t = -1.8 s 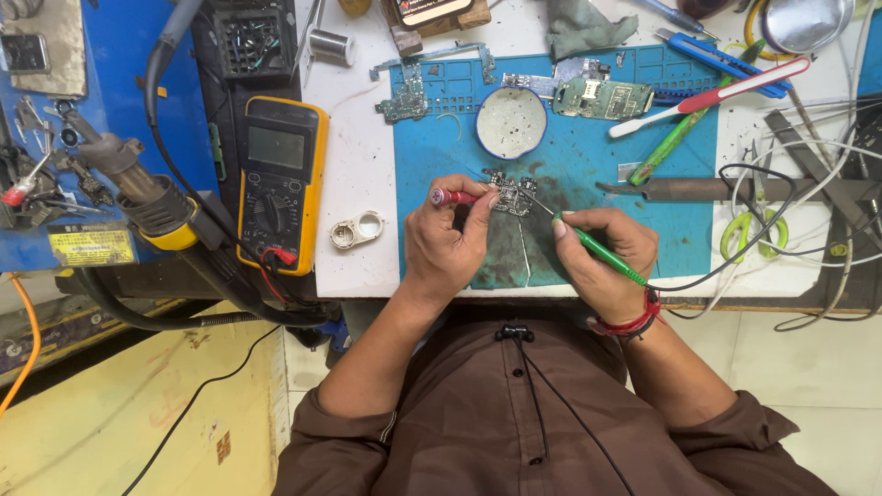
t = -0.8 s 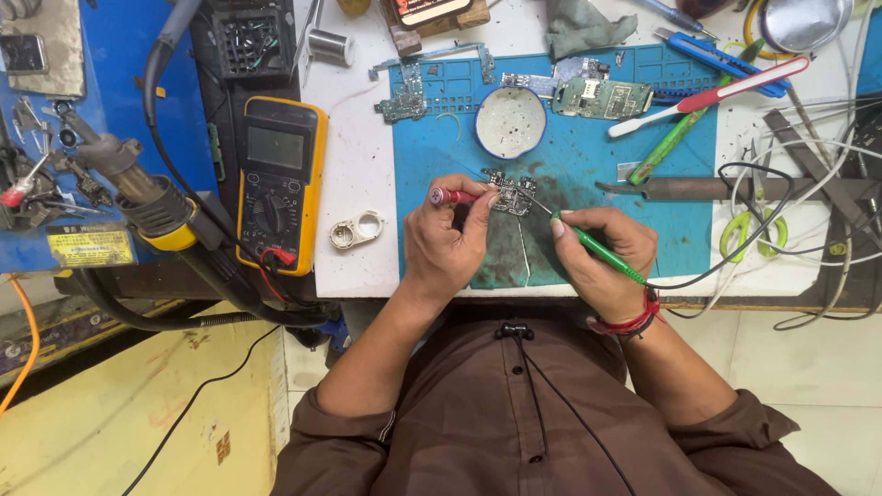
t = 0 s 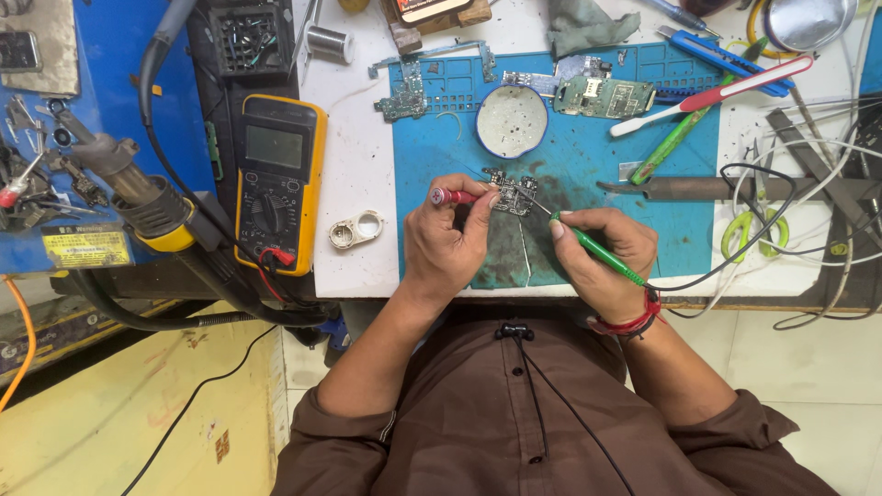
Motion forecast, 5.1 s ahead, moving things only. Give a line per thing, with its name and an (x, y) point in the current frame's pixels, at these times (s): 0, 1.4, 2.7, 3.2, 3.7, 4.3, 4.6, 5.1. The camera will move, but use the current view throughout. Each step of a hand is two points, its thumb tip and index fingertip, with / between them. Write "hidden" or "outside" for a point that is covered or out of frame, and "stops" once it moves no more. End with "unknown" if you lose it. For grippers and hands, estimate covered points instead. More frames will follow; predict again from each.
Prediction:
green soldering iron: (590, 245) (558, 223) (577, 256) stops
left hand: (493, 192)/(478, 188) (474, 181)/(460, 180) (485, 191)/(472, 186) stops
right hand: (558, 225)/(567, 216) (528, 229)/(537, 193) (547, 235)/(555, 230) stops

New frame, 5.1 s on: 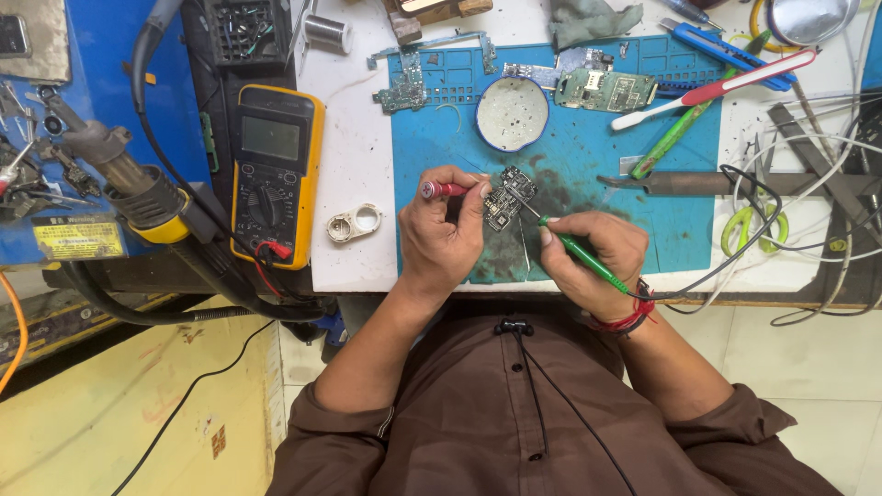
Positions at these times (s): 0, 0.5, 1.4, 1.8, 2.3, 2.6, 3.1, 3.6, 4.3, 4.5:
green soldering iron: (577, 251) (578, 251) (578, 252) (578, 251) (579, 250) (579, 250) (580, 250) (586, 246) (599, 229) (603, 216)
red precision screwdriver: (449, 190) (449, 189) (449, 190) (449, 190) (448, 189) (448, 189) (448, 190) (432, 153) (436, 143) (436, 143)
left hand: (483, 183)/(470, 179) (484, 183)/(469, 179) (484, 183)/(470, 179) (485, 183)/(469, 179) (482, 183)/(469, 179) (482, 183)/(469, 178) (483, 184)/(468, 179) (458, 162)/(431, 146) (514, 307)/(518, 298) (511, 264)/(512, 253)
right hand: (548, 231)/(554, 224) (549, 230)/(555, 223) (548, 230)/(554, 224) (548, 229)/(555, 224) (549, 228)/(555, 223) (551, 228)/(556, 223) (551, 230)/(557, 224) (558, 224)/(569, 219) (575, 209)/(585, 196) (582, 206)/(584, 188)

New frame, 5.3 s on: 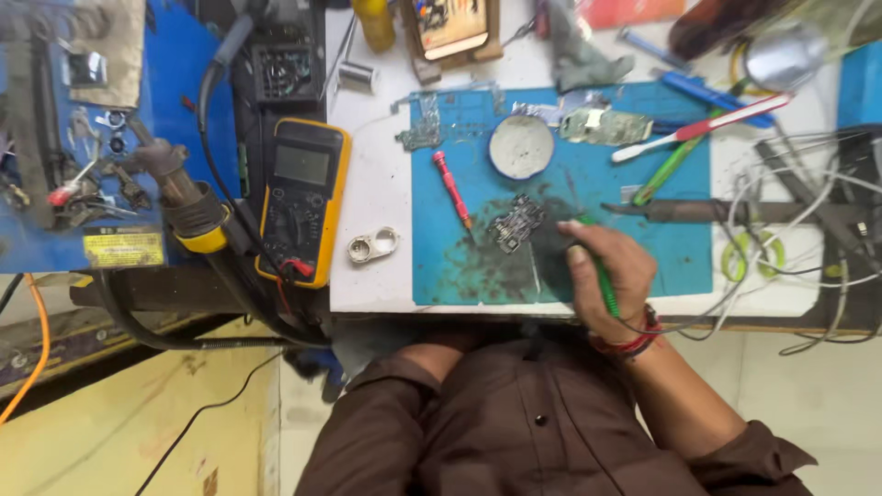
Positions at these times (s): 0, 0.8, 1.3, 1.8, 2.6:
green soldering iron: (598, 262) (552, 290) (558, 285) (603, 319) (591, 333)
small dark circuit board: (517, 223) (520, 276) (524, 280) (525, 281) (523, 273)
left hand: (516, 309)/(515, 285) outside outside (519, 319)/(509, 288) (516, 300)/(504, 266)
right hand: (577, 252)/(574, 229) (515, 305)/(544, 257) (517, 306)/(548, 259) (588, 304)/(592, 285) (567, 315)/(576, 313)

